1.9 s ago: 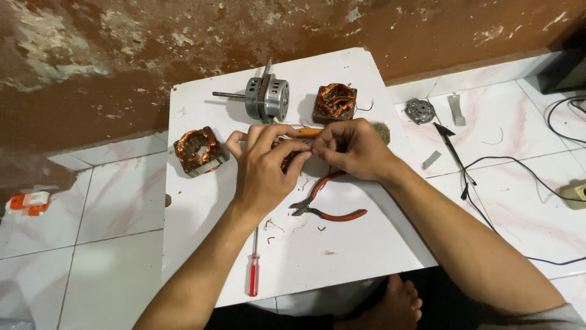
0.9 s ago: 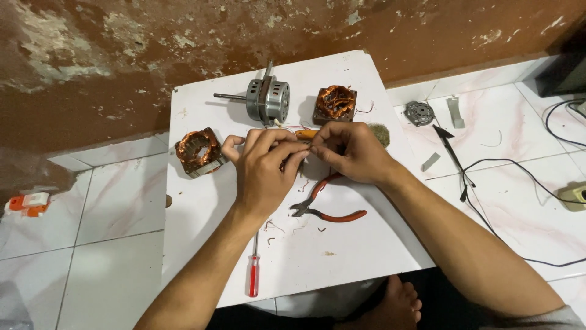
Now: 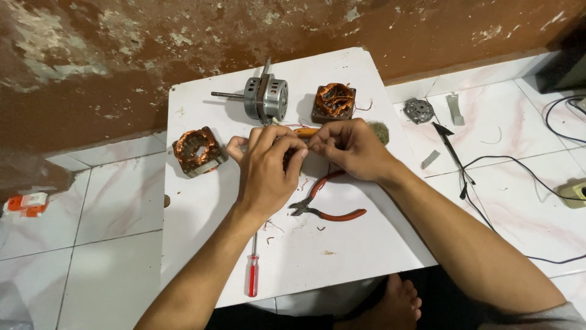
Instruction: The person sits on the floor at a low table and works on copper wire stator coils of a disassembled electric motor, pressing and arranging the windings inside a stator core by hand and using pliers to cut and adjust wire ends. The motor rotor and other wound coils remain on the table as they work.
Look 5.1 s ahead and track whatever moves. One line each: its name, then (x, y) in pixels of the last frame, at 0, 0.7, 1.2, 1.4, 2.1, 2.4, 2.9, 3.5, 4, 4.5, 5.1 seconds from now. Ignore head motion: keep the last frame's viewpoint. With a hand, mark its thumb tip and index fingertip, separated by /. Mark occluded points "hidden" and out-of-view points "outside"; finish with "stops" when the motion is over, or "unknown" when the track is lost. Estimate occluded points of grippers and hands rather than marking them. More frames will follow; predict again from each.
copper-wound stator core: (287, 159) (288, 162) (284, 162) (284, 163) (285, 160) (287, 160) (289, 164) (288, 164) (288, 164) (278, 167) (276, 164)
left hand: (304, 148)/(303, 148) (307, 154)/(303, 152) (303, 152)/(302, 152) (302, 152)/(301, 153) (301, 148)/(298, 150) (303, 150)/(300, 150) (302, 153)/(301, 156) (301, 153)/(301, 157) (301, 152)/(301, 154) (278, 146)/(283, 139) (273, 143)/(276, 124)
right hand: (316, 152)/(315, 152) (316, 152)/(315, 149) (319, 157)/(316, 147) (320, 159)/(315, 150) (318, 154)/(312, 142) (312, 153)/(309, 147) (317, 152)/(311, 151) (311, 157)/(309, 149) (315, 150)/(317, 151) (307, 155)/(308, 149) (298, 161)/(298, 155)

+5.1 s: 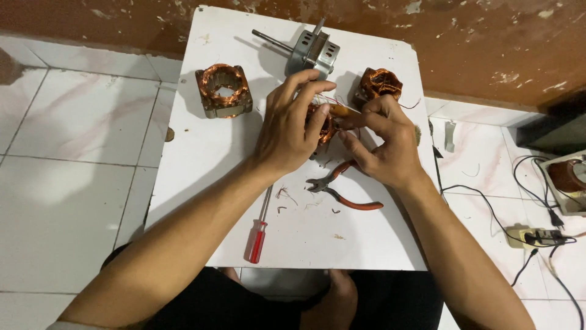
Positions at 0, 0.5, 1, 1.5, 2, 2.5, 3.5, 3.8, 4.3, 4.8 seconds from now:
copper-wound stator core: (319, 127) (322, 123) (324, 125) (326, 127) (324, 126) (330, 121) (331, 116) stops
left hand: (326, 103)/(334, 85) (325, 102)/(336, 82) (328, 103)/(338, 83) (331, 102)/(338, 83) (350, 123)/(340, 86) (346, 163)/(348, 79) (347, 147)/(329, 66) (362, 145)/(335, 60) (326, 80)/(330, 76) (319, 82)/(323, 66)
right hand: (341, 132)/(344, 126) (342, 128)/(343, 125) (339, 125)/(343, 124) (348, 128)/(351, 127) (401, 94)/(388, 112) (398, 94)/(395, 91) (375, 104)/(375, 101) (366, 110)/(369, 107) (356, 119)/(359, 105) (345, 133)/(352, 104)

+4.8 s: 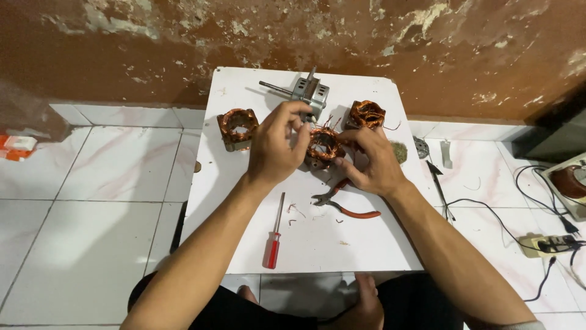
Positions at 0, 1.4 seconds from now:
left hand: (307, 124)/(309, 111) (313, 147)/(316, 145)
right hand: (334, 162)/(338, 138) (330, 162)/(333, 155)

